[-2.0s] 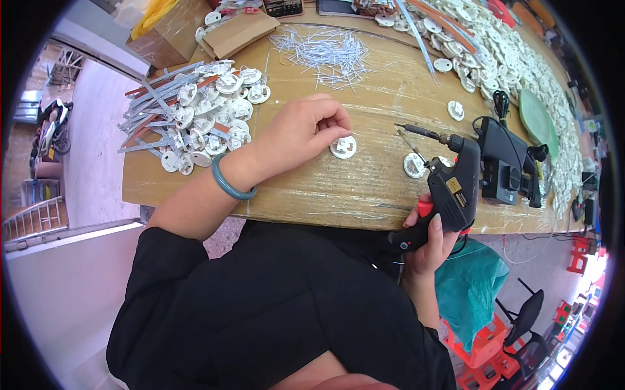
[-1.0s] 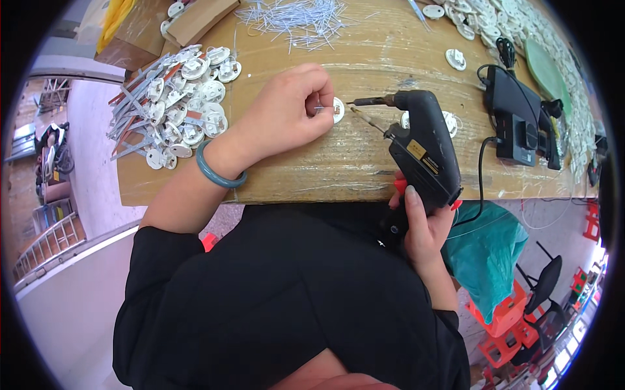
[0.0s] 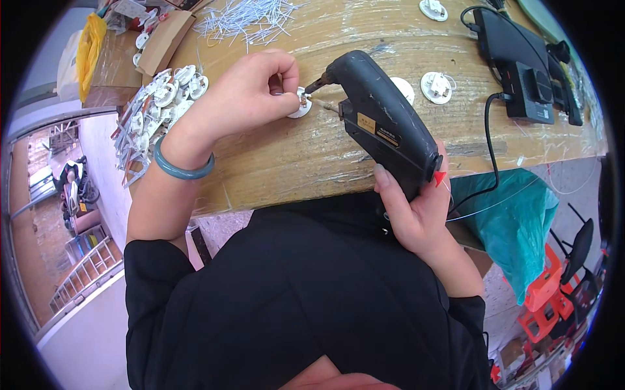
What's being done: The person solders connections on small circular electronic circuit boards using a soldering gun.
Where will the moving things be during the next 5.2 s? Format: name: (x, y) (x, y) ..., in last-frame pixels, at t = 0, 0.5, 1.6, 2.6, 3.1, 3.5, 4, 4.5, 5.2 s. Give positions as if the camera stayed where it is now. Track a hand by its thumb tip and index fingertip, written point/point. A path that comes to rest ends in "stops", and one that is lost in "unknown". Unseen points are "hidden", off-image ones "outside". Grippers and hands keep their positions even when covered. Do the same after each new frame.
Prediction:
black soldering gun: (387, 125) (384, 125) (412, 122) (434, 111) (438, 113) (438, 113) (426, 114) (406, 122) (386, 128)
round white circuit board: (300, 103) (300, 103) (300, 103) (294, 93) (293, 96) (289, 89) stops
left hand: (289, 99)/(284, 95) (289, 100)/(285, 94) (293, 102)/(284, 94) (296, 106)/(294, 98) (294, 102)/(294, 88) (292, 103)/(288, 97) (293, 104)/(292, 102) (288, 106)/(281, 103) (283, 104)/(275, 103)
right hand: (377, 176)/(395, 136) (374, 175)/(394, 133) (384, 171)/(406, 132) (415, 156)/(414, 130) (420, 156)/(419, 128) (423, 156)/(420, 128) (410, 160)/(409, 131) (385, 170)/(394, 141) (371, 178)/(389, 143)

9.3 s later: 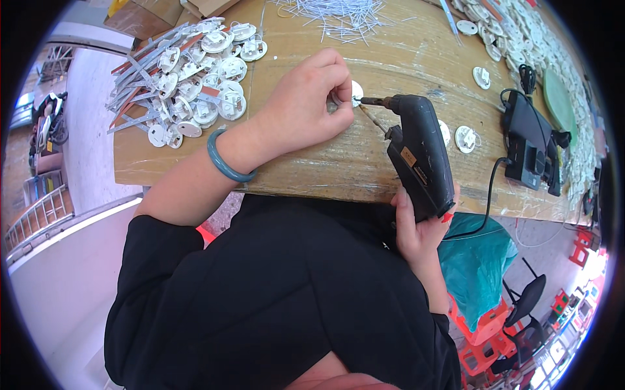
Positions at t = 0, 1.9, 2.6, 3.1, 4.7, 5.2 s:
black soldering gun: (421, 160) (423, 157) (424, 158) (433, 158) (534, 185) (534, 180)
round white circuit board: (481, 78) (481, 78) (481, 78) (481, 78) (482, 82) (365, 111)
left hand: (344, 104)/(338, 99) (343, 103)/(338, 98) (343, 102)/(338, 98) (343, 103)/(338, 99) (478, 86)/(483, 75) (365, 83)/(362, 59)
right hand: (395, 196)/(420, 171) (397, 194)/(420, 169) (398, 194)/(422, 170) (403, 195)/(430, 171) (515, 202)/(515, 180) (515, 202)/(512, 179)

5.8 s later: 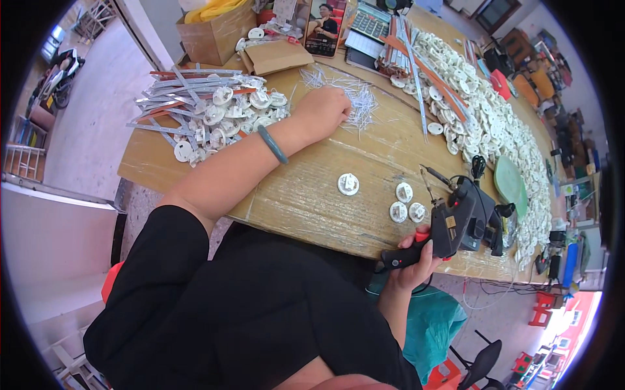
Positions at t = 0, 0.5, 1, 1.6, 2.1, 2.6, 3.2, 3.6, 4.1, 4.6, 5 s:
black soldering gun: (448, 223) (448, 221) (447, 220) (450, 224) (452, 222) (451, 223) (441, 213) (418, 196) (422, 205) (423, 216) (402, 229)
round white circuit board: (348, 183) (348, 183) (348, 183) (340, 186) stops
short white wire: hidden (357, 120) (347, 154) (338, 158) (330, 163) (336, 170) (366, 208) (366, 221) (345, 184) (335, 193) (328, 164)
left hand: (345, 117)/(344, 114) (351, 122)/(353, 119) (340, 163)/(342, 153) (343, 198)/(347, 182) (318, 133)/(318, 128) (333, 168)/(331, 162) (359, 211)/(360, 204) (358, 224)/(358, 216) (344, 195)/(347, 188) (334, 198)/(334, 193) (328, 169)/(323, 165)
right hand: (428, 244)/(437, 228) (429, 241)/(435, 225) (428, 241)/(436, 224) (431, 245)/(437, 227) (433, 245)/(439, 226) (432, 244)/(439, 224) (396, 236)/(419, 217) (366, 225)/(398, 201) (382, 227)/(404, 209) (400, 239)/(409, 220) (384, 251)/(392, 234)

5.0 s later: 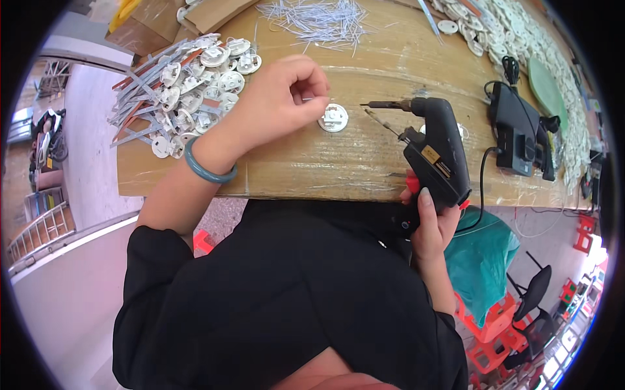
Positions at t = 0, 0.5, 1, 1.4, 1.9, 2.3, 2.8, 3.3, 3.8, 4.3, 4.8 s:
black soldering gun: (437, 159) (441, 155) (447, 157) (447, 156) (431, 170) (419, 167) (416, 165) (414, 164) (425, 162) (415, 163) (421, 162)
short white wire: (317, 98) hidden hidden hidden (329, 123) stops
left hand: (321, 104)/(314, 100) (325, 121)/(326, 118) (336, 134)/(338, 128) (331, 131)/(327, 125) (332, 125)/(325, 123) (332, 126)/(330, 119) stops
right hand: (421, 191)/(427, 166) (422, 187)/(429, 164) (431, 188)/(430, 163) (430, 187)/(428, 164) (411, 203)/(420, 179) (399, 204)/(415, 178) (399, 202)/(411, 176) (398, 203)/(409, 177) (404, 198)/(419, 173) (399, 202)/(412, 174) (401, 202)/(414, 174)

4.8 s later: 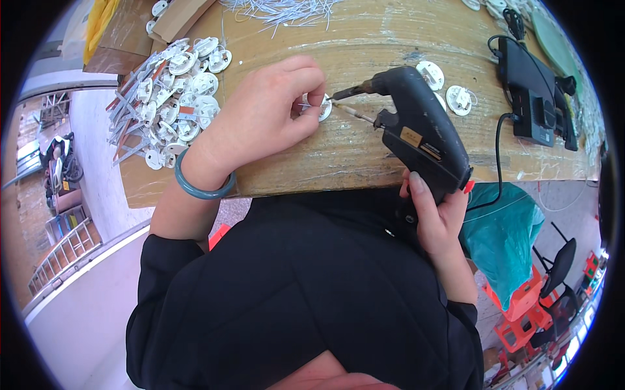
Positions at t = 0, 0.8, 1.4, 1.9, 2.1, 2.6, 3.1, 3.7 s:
black soldering gun: (425, 136) (435, 132) (447, 131) (448, 131) (447, 133) (447, 130) (414, 133) (406, 130)
round white circuit board: (319, 107) (319, 107) (308, 93) (306, 87) stops
short white wire: (306, 105) (306, 104) (295, 90) (312, 97) (319, 100) hidden hidden hidden
left hand: (312, 107)/(307, 101) (314, 110)/(310, 99) (293, 104)/(295, 91) (300, 92)/(299, 87) (311, 104)/(307, 98) (314, 96)/(309, 94) (306, 92)/(297, 90) (307, 97)/(299, 92)
right hand: (405, 184)/(419, 151) (416, 176)/(424, 145) (431, 172)/(429, 147) (429, 171)/(431, 146) (431, 170)/(427, 148) (430, 167)/(428, 144) (394, 175)/(412, 148) (388, 173)/(407, 144)

